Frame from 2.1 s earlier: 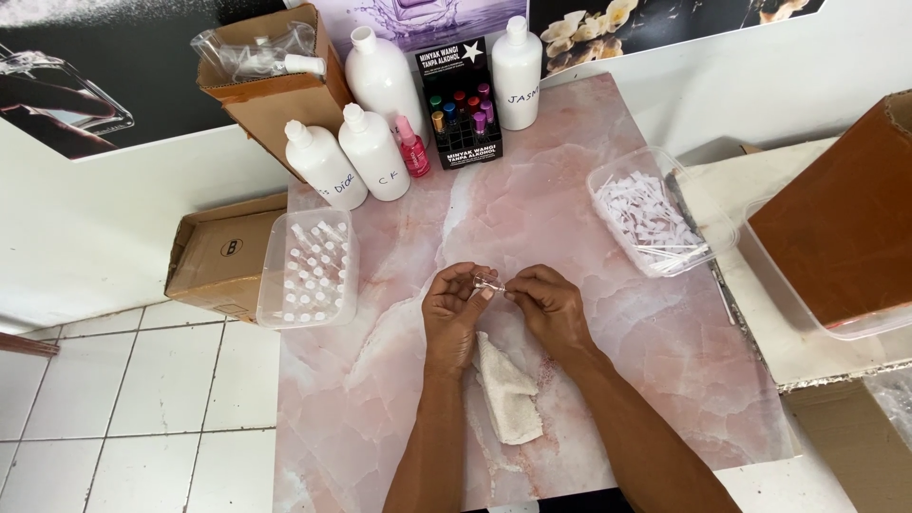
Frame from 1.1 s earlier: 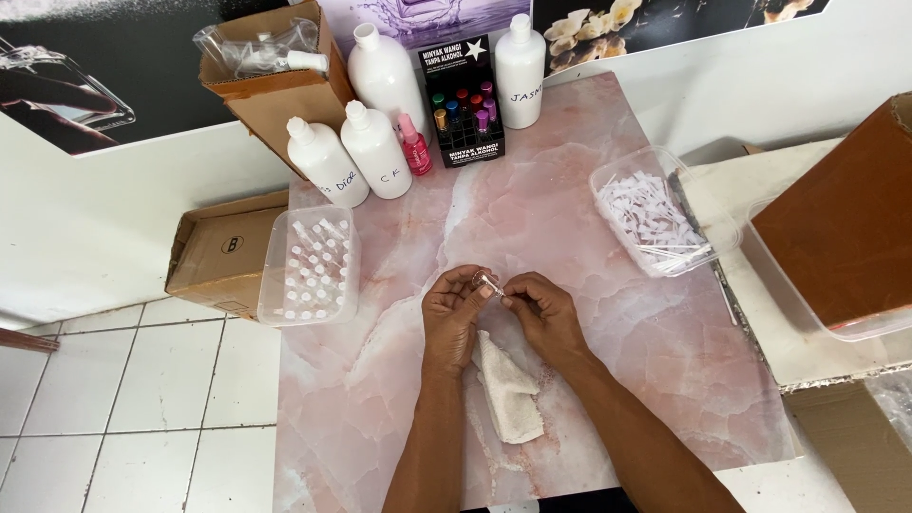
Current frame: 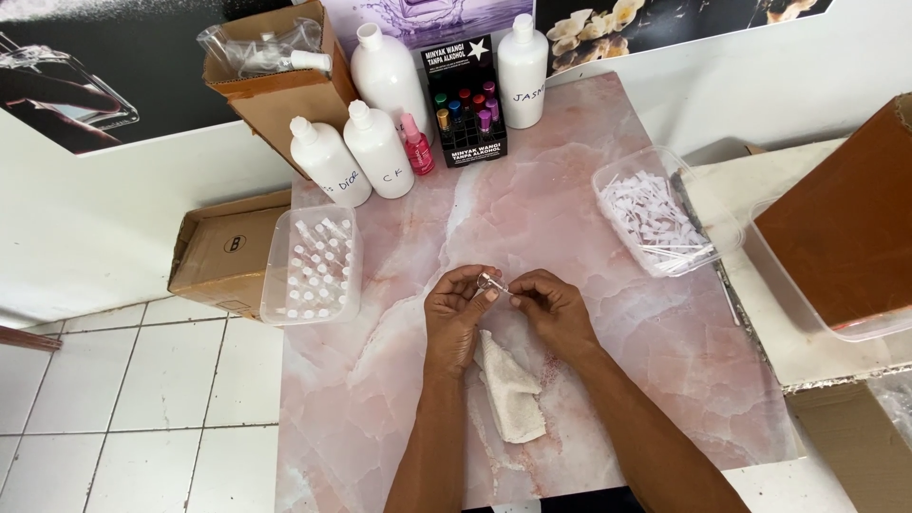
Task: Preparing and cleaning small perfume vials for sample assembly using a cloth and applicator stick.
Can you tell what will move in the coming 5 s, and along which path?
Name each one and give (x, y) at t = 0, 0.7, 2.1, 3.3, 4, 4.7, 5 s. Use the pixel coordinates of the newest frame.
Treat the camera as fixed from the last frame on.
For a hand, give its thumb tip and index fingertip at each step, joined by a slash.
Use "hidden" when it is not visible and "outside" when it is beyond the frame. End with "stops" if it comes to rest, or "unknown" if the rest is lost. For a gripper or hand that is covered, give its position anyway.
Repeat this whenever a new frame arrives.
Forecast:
small clear glass vial: (484, 284) (484, 282) (479, 283) (466, 283) (467, 283) (445, 269) (449, 269)
white cotton swab: (499, 285) (497, 285) (490, 291) (482, 290) (475, 288) (464, 288) (461, 282)
left hand: (500, 293)/(480, 268) (499, 292)/(478, 268) (494, 288)/(480, 272) (467, 285)/(460, 269) (476, 288)/(465, 274) (454, 273)/(445, 258) (450, 274)/(437, 263)
right hand: (509, 297)/(504, 291) (505, 297)/(497, 298) (495, 314)/(491, 307) (493, 303)/(483, 301) (487, 299)/(479, 303) (476, 302)/(462, 300) (473, 287)/(463, 288)

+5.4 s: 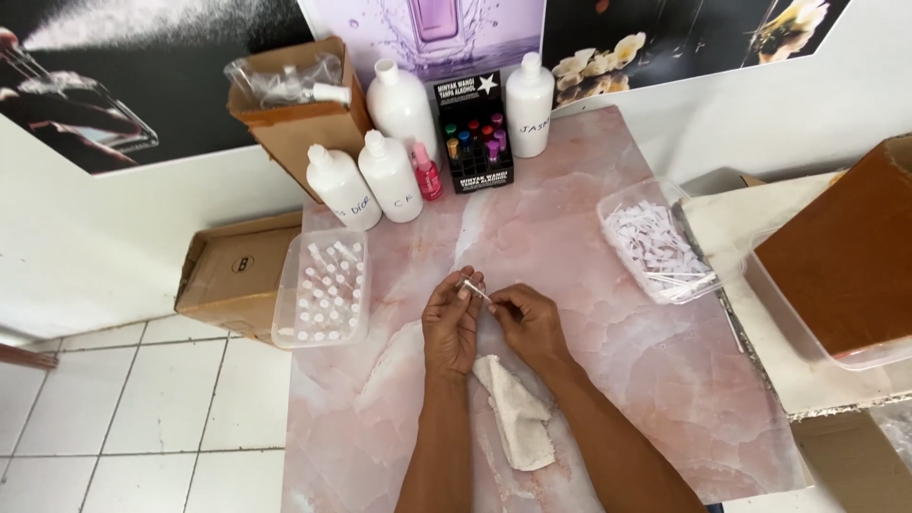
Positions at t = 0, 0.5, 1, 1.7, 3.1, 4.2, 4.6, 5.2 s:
small clear glass vial: (467, 286) (465, 285) (469, 291) (475, 294) (476, 286) (474, 285) (488, 287) (478, 283)
white cotton swab: (479, 292) (483, 298) (478, 295) (479, 294) (480, 289) (528, 274) (525, 278) (506, 287)
right hand: (489, 305)/(486, 302) (498, 311)/(489, 312) (491, 305)/(486, 309) (493, 304)/(488, 305) (495, 296)/(488, 296) (509, 282)/(513, 273) (506, 281)/(508, 277) (489, 292)/(491, 279)

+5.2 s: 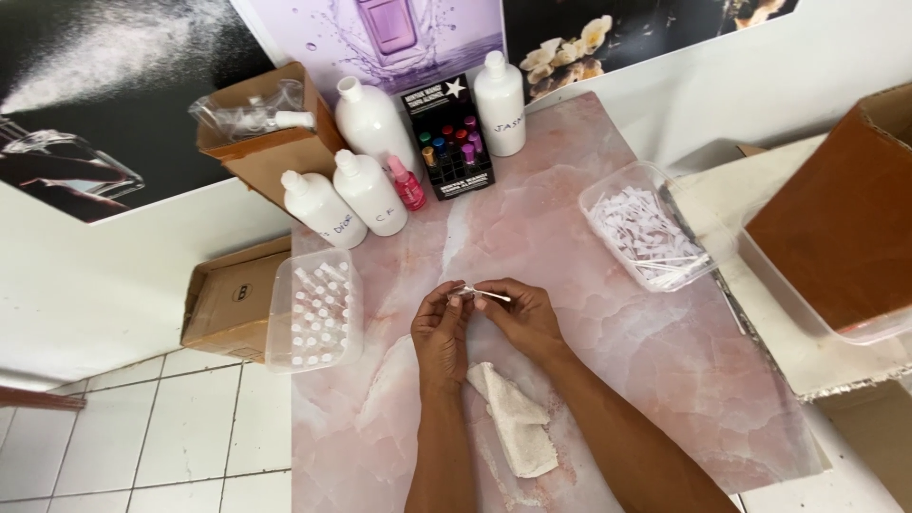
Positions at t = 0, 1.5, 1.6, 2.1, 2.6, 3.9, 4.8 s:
white cotton swab: (489, 294) (462, 300) (463, 299) (457, 302) (459, 299) (481, 300) (474, 309)
left hand: (458, 296)/(452, 283) (456, 302)/(446, 286) (457, 301)/(450, 286) (463, 305)/(448, 290) (449, 302)/(442, 284) (461, 301)/(463, 300) (458, 303)/(451, 283)
right hand: (472, 301)/(473, 287) (475, 306)/(467, 307) (475, 305)/(469, 306) (484, 301)/(473, 302) (475, 306)/(467, 307) (501, 301)/(494, 304) (489, 312)/(482, 314)

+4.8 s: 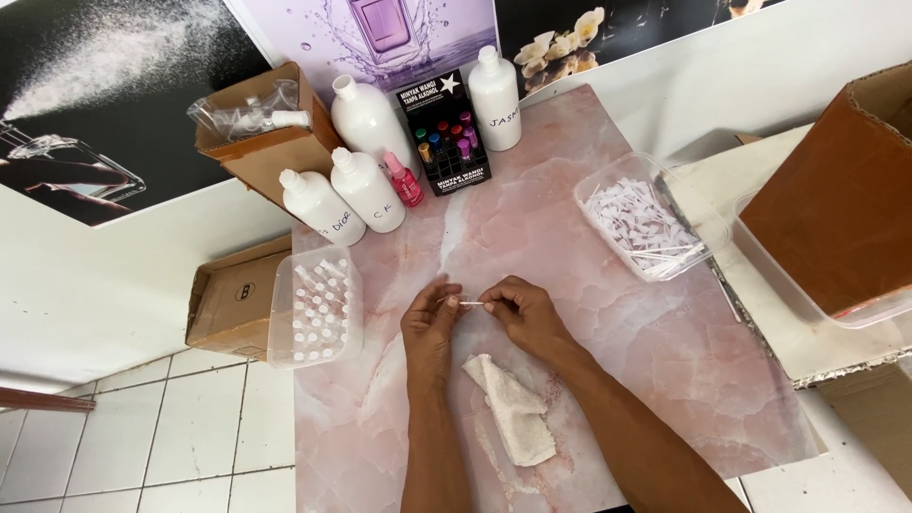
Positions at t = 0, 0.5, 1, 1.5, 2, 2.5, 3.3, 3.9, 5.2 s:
right hand: (486, 305)/(479, 307) (495, 300)/(487, 301) (491, 300)/(485, 302) (494, 302)/(488, 304) (492, 301)/(486, 303) (487, 312)/(481, 312) (477, 313)/(476, 316) (477, 322)/(473, 322) (469, 329)/(465, 326)

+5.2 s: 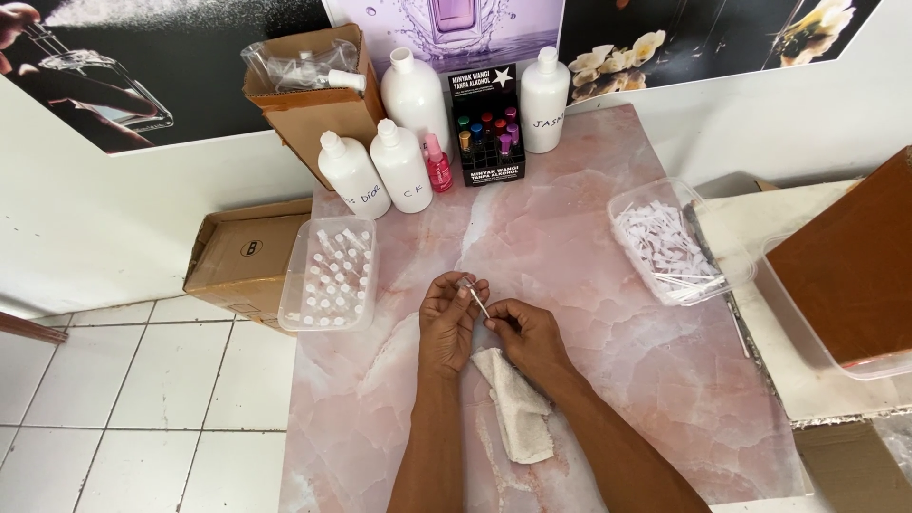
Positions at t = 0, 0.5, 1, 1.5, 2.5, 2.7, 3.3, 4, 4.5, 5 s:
white cotton swab: (479, 302) (480, 302) (482, 301) (483, 295) (487, 304) (485, 294) (491, 294) (481, 303) (500, 295) (489, 292)
left hand: (468, 288)/(461, 277) (470, 290)/(467, 278) (475, 290)/(472, 284) (479, 292)/(469, 276) (477, 291)/(473, 279) (472, 285)/(474, 276) (484, 292)/(479, 278) (470, 286)/(465, 274) (490, 295)/(479, 277) (484, 294)/(478, 276)
right hand: (487, 322)/(483, 318) (488, 320)/(482, 317) (487, 313)/(483, 312) (500, 303)/(494, 303) (491, 314)/(481, 311) (497, 308)/(485, 304) (494, 312)/(487, 307) (492, 312)/(480, 306) (522, 293)/(511, 298) (501, 306)/(496, 302)

